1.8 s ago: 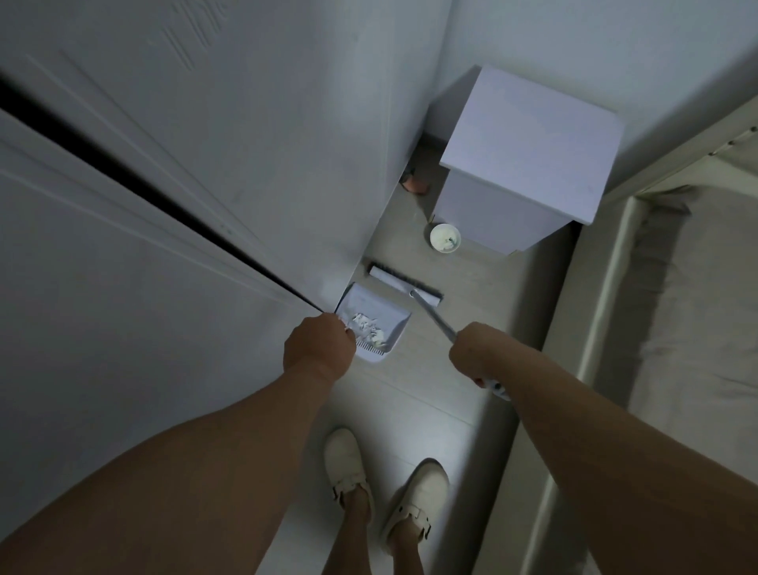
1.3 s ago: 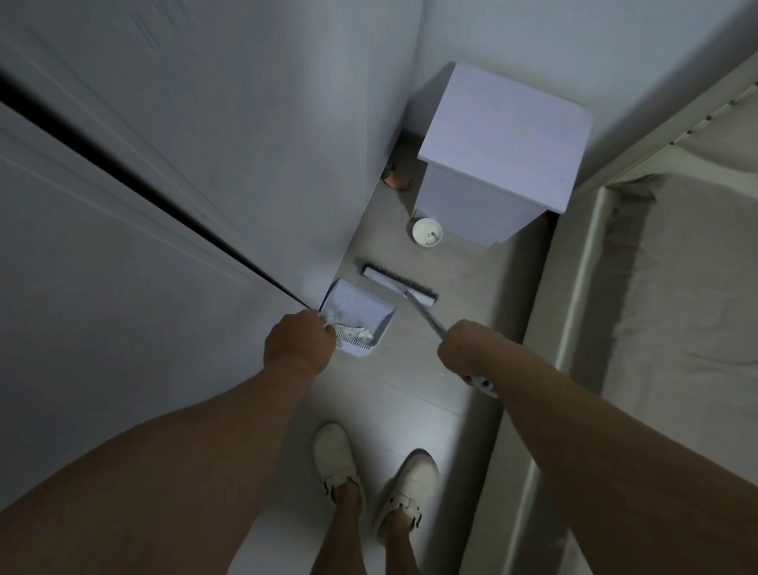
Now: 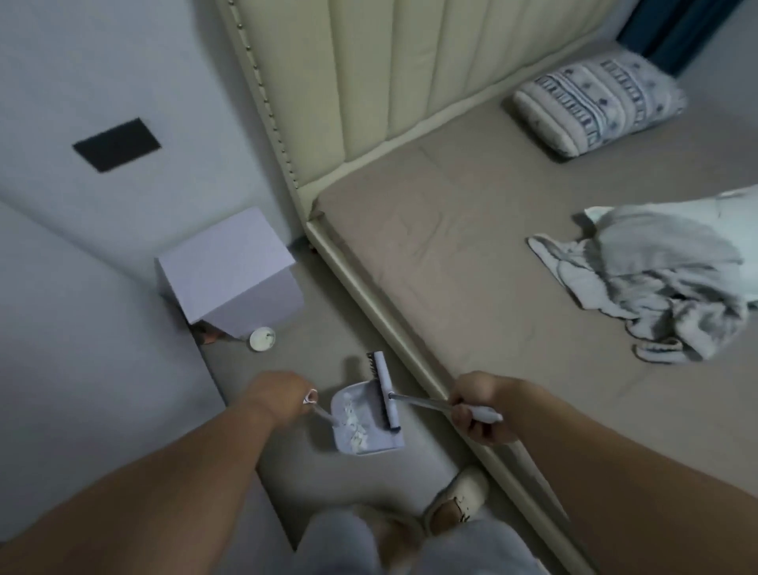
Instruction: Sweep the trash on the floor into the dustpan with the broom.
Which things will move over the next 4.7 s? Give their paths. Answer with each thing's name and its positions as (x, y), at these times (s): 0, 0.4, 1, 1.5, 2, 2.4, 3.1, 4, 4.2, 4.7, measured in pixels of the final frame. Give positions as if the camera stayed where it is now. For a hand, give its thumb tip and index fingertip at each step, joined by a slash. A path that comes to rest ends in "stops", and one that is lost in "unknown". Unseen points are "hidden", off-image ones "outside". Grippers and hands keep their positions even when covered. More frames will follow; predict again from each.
lavender long-handled broom: (407, 398) (472, 440) outside outside outside outside outside outside outside outside
lavender long-handled dustpan: (365, 418) (403, 413) (518, 567) outside outside outside outside outside outside outside
pile of white paper scraps: (354, 428) (397, 408) (512, 550) outside outside outside outside outside outside outside
left hand: (315, 399)/(311, 402) (371, 382)/(367, 382) (478, 482)/(471, 471) outside outside outside outside outside outside outside
right hand: (460, 406)/(458, 411) (532, 481)/(534, 483) outside outside outside unknown

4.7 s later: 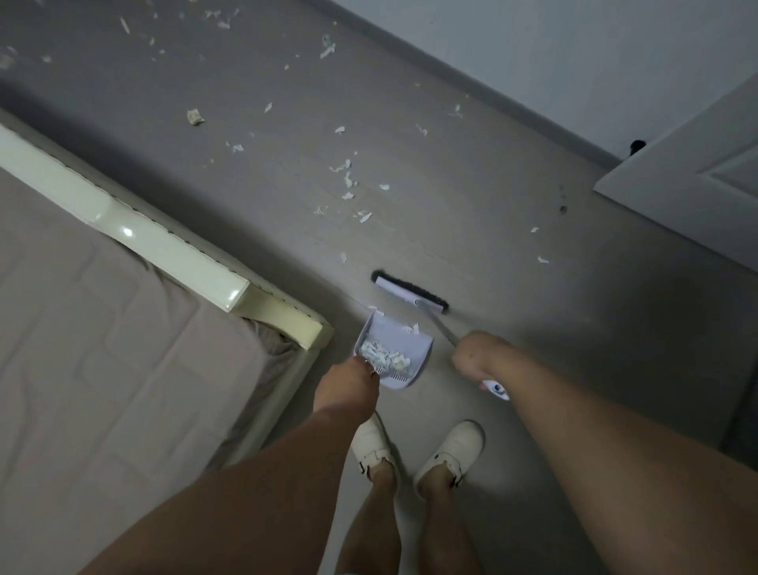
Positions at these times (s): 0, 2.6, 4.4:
lavender long-handled broom: (430, 314) (643, 153) (578, 105)
lavender long-handled dustpan: (393, 350) (573, 222) (547, 156)
pile of white paper scraps: (385, 357) (566, 229) (548, 164)
left hand: (366, 369)/(363, 379) (545, 245)/(545, 261) (555, 183)/(558, 193)
right hand: (467, 364)/(463, 369) (646, 179)/(655, 175) (640, 81)/(625, 99)

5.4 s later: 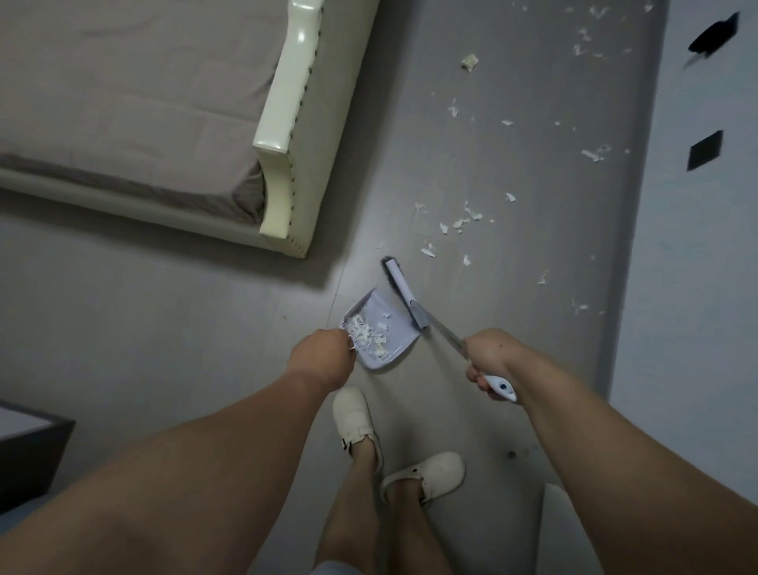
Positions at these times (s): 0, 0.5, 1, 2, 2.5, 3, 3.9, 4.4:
lavender long-handled broom: (426, 315) (399, 292) (409, 161) (385, 212) (478, 185) (453, 219) (424, 242) (510, 252)
lavender long-handled dustpan: (380, 330) (364, 312) (337, 244) (350, 229) (386, 230) (395, 232) (386, 245) (435, 246)
pile of white paper scraps: (368, 336) (355, 316) (327, 251) (342, 234) (376, 234) (387, 235) (377, 247) (421, 250)
left hand: (344, 345)/(342, 348) (327, 328)/(323, 332) (301, 245)/(298, 251) (324, 243)/(320, 250) (344, 238)/(333, 242) (356, 230)/(345, 236) (346, 234)/(336, 239) (393, 253)/(379, 259)
right hand: (476, 358)/(471, 368) (456, 333)/(451, 340) (440, 209)/(428, 212) (443, 259)/(436, 261) (539, 242)/(519, 243) (520, 268)/(501, 272) (459, 296)/(460, 287) (553, 323)/(555, 328)

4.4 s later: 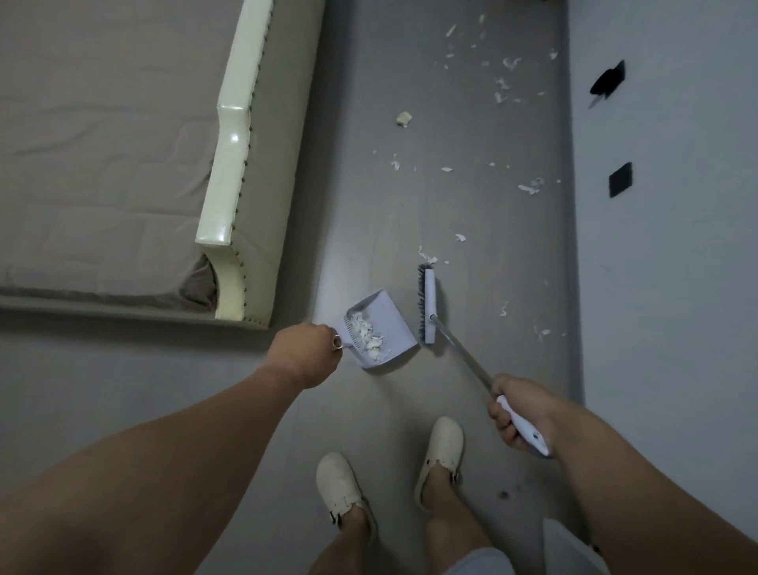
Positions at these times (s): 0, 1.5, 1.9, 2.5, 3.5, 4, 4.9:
lavender long-handled broom: (444, 331) (627, 291) (591, 282) (594, 240) (541, 200) (504, 199) (487, 182)
lavender long-handled dustpan: (378, 328) (546, 295) (532, 288) (527, 262) (484, 222) (471, 223) (459, 212)
pile of white paper scraps: (365, 334) (536, 298) (526, 289) (516, 264) (478, 230) (466, 229) (452, 217)
left hand: (337, 343)/(326, 349) (510, 281)/(503, 289) (491, 265)/(485, 274) (493, 262)/(488, 270) (446, 231)/(440, 241) (440, 232)/(439, 237) (430, 225)/(431, 230)
right hand: (493, 397)/(495, 404) (681, 351)/(659, 350) (644, 333)/(666, 335) (648, 289)/(666, 296) (574, 233)/(580, 228) (548, 217)/(545, 230) (534, 207)/(532, 213)

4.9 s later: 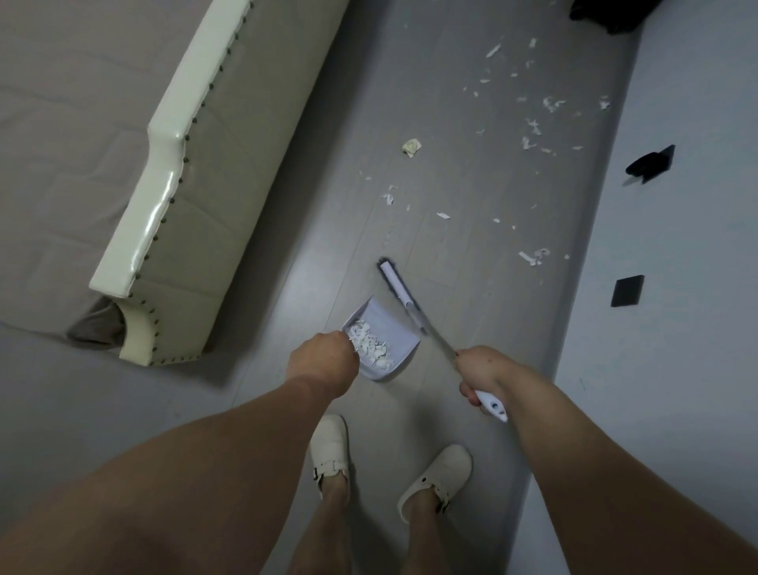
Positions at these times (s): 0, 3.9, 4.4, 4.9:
lavender long-handled broom: (420, 315) hidden (600, 163) (552, 121)
lavender long-handled dustpan: (380, 340) (544, 220) (537, 213) (470, 177)
pile of white paper scraps: (370, 345) (538, 220) (525, 215) (460, 181)
left hand: (338, 352)/(341, 355) (502, 227)/(494, 237) (491, 217)/(483, 225) (417, 184)/(411, 197)

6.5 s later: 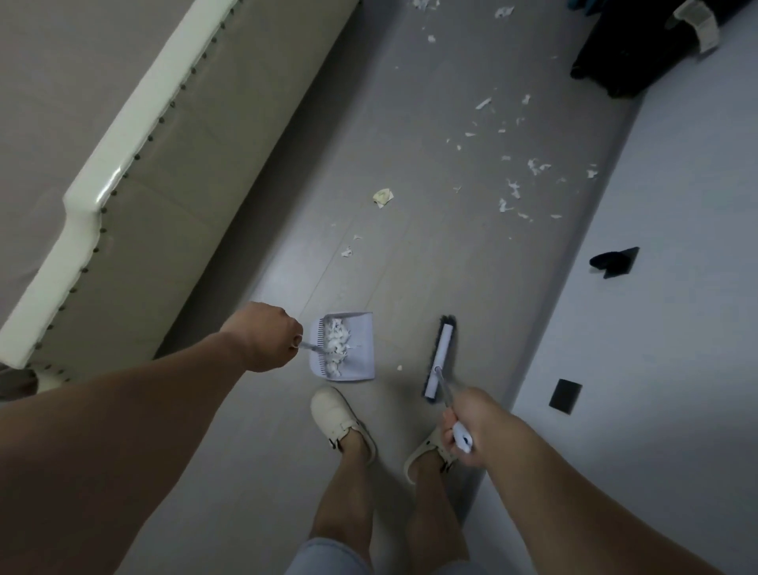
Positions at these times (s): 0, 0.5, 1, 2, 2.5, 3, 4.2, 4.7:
lavender long-handled broom: (442, 378) (412, 351) (359, 331) (341, 224) (333, 175) (325, 195) (386, 120) (470, 83)
lavender long-handled dustpan: (345, 347) (341, 348) (333, 338) (291, 238) (300, 224) (295, 231) (309, 177) (391, 130)
pile of white paper scraps: (336, 344) (334, 344) (328, 334) (282, 243) (290, 232) (286, 235) (294, 179) (380, 136)
crumpled yellowish paper: (383, 197) (383, 197) (383, 197) (383, 197) (356, 232) (340, 262) (347, 264) (378, 229)
left hand: (294, 336)/(288, 339) (283, 351)/(281, 350) (280, 340)/(277, 343) (242, 245)/(239, 258) (263, 239)/(260, 249) (249, 241)/(244, 252) (269, 172)/(257, 183) (362, 116)/(355, 126)
right hand: (452, 404)/(450, 408) (445, 413)/(445, 408) (396, 391)/(393, 391) unknown

